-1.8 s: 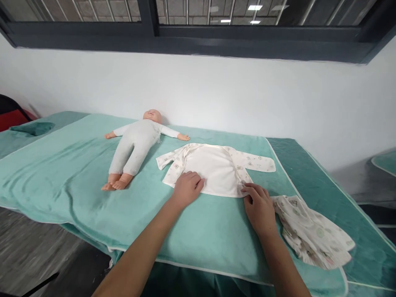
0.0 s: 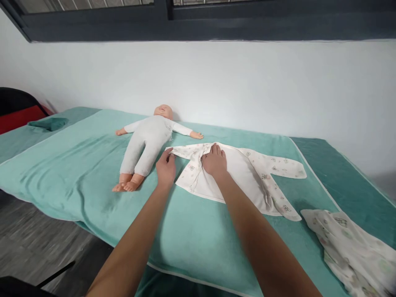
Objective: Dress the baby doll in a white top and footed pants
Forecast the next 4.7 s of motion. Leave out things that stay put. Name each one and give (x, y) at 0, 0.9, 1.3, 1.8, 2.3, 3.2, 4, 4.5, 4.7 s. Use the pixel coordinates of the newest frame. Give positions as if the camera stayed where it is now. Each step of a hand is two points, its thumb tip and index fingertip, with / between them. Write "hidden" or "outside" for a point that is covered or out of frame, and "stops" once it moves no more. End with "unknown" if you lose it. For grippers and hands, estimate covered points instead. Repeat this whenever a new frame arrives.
baby doll: (152, 133) (152, 133) (152, 133) (152, 133) (152, 133) (152, 133) (153, 133) (168, 129) (194, 138)
left hand: (172, 154)/(174, 149) (179, 175)/(179, 178) (180, 176)/(180, 178) (190, 185)/(192, 184) (180, 175)/(179, 175) (197, 191)/(193, 200) (141, 133)/(143, 134) (156, 123)/(161, 124) (183, 132)/(187, 131)
right hand: (205, 153)/(212, 145) (197, 168)/(201, 157) (189, 180)/(193, 167) (201, 155)/(204, 151) (200, 151)/(199, 143) (233, 165)/(240, 157) (168, 114)/(174, 119) (174, 105)/(178, 108) (202, 109)/(205, 110)

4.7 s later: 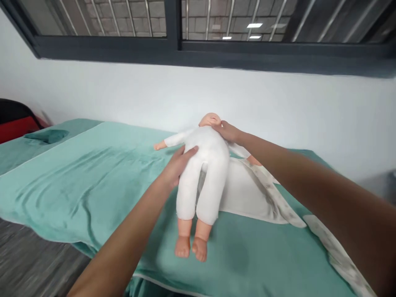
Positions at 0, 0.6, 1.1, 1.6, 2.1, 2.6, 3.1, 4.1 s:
baby doll: (206, 151) (244, 176) (242, 171) (254, 176) (250, 174) (249, 178) (244, 177) (240, 174)
white patterned baby top: (238, 188) (238, 188) (238, 188) (218, 188) (217, 188) (215, 186) (212, 182) (229, 165)
left hand: (199, 146)/(199, 145) (231, 174)/(223, 169) (223, 176)/(226, 174) (201, 168)/(201, 167) (203, 164)/(202, 167) (204, 165)/(203, 167) (211, 155)/(211, 159) (253, 192)/(254, 186)
right hand: (210, 125)/(211, 125) (241, 152)/(246, 139) (201, 166)/(202, 162) (211, 161)/(216, 159) (208, 164)/(212, 162) (259, 156)/(256, 156) (261, 165)/(261, 162) (253, 167)/(253, 172)

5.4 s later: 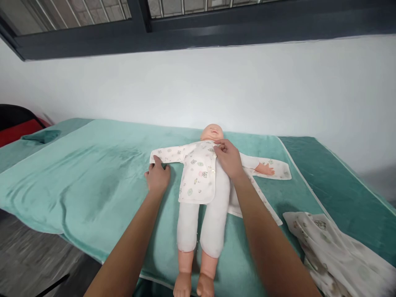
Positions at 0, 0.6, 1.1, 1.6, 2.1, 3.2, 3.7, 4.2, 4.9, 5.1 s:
baby doll: (207, 172) (207, 172) (207, 172) (207, 172) (207, 172) (211, 183) (206, 180) (202, 184) (206, 176) (204, 172)
white patterned baby top: (203, 170) (205, 170) (205, 170) (205, 170) (207, 170) (234, 186) (236, 183) (233, 181) (229, 177) (228, 166)
left hand: (167, 165)/(155, 155) (163, 165)/(158, 154) (181, 196)/(185, 184) (181, 199)/(181, 186) (194, 179)/(204, 167) (236, 154)/(242, 147) (230, 153)/(236, 150) (225, 160)/(230, 156) (238, 154)/(242, 148) (223, 141)/(227, 140)
right hand: (217, 147)/(214, 145) (262, 168)/(267, 161) (263, 166)/(263, 161) (242, 179)/(232, 173) (253, 173)/(247, 168) (243, 171)/(245, 170) (277, 154)/(264, 159) unknown

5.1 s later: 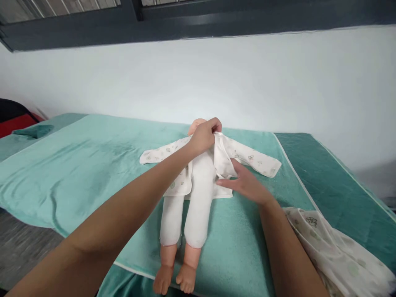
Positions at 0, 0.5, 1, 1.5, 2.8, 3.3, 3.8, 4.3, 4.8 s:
white patterned baby top: (220, 161) (202, 164) (202, 163) (205, 166) (196, 167) (195, 164) (196, 166) (195, 166) (195, 163)
left hand: (215, 135)/(219, 134) (192, 139)/(198, 137) (202, 141)/(198, 141) (196, 139)/(200, 134) (160, 162)/(150, 150) (151, 154)/(139, 147) (148, 159)/(145, 149) (172, 160)/(176, 156) (175, 161)/(177, 149)
right hand: (217, 178)/(216, 159) (229, 206)/(217, 198) (204, 193)/(205, 189) (226, 166)/(223, 162) (199, 141)/(202, 140) (199, 134)/(201, 134) (224, 151)/(224, 158) (216, 158)/(222, 169) (215, 156)/(220, 163)

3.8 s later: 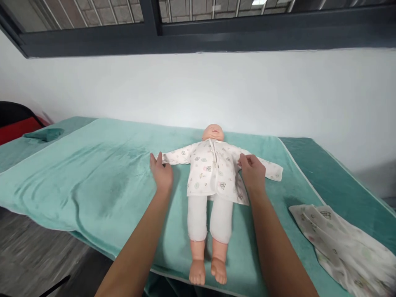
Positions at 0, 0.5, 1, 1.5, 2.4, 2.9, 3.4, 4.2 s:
baby doll: (212, 169) (212, 170) (212, 168) (213, 158) stops
white patterned baby top: (213, 168) (212, 168) (213, 165) (214, 156) stops
white patterned footed pants: (343, 249) (343, 249) (343, 249) (343, 249) (343, 249) (343, 249) (343, 249) (202, 223)
left hand: (165, 163)/(161, 153) (190, 163)/(192, 159) (196, 164)/(193, 153) (199, 157)/(195, 145) (195, 160)/(194, 154) (193, 158)/(192, 154) (193, 176)/(194, 165) (214, 239)/(203, 183)
right hand: (240, 155)/(239, 161) (233, 161)/(237, 171) (233, 159)/(235, 165) (233, 160)/(234, 154) (257, 167)/(257, 167) (260, 175)/(259, 170) (314, 246)/(322, 225) (203, 248)/(207, 206)

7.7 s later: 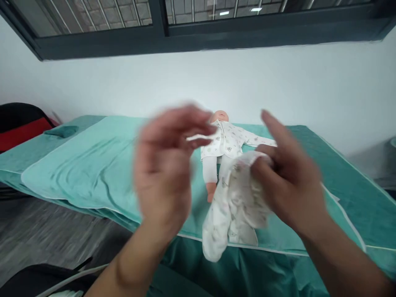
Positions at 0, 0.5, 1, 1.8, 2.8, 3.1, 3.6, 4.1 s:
white patterned footed pants: (235, 198) (234, 185) (224, 186) (215, 193) (218, 196) (217, 209) (226, 211) (235, 214)
left hand: (187, 149)/(193, 116) (236, 185)/(240, 166) (219, 140)/(215, 130) (222, 153)/(227, 164) (222, 170)/(222, 158) (223, 185)/(223, 187) (229, 188)/(224, 194) (236, 209)/(242, 199)
right hand: (254, 158)/(264, 119) (245, 134)/(247, 126) (233, 146)/(233, 151) (231, 158)/(228, 165) (237, 196)/(221, 181) (230, 189)/(225, 186) (237, 192)/(234, 187) (254, 192)/(244, 189)

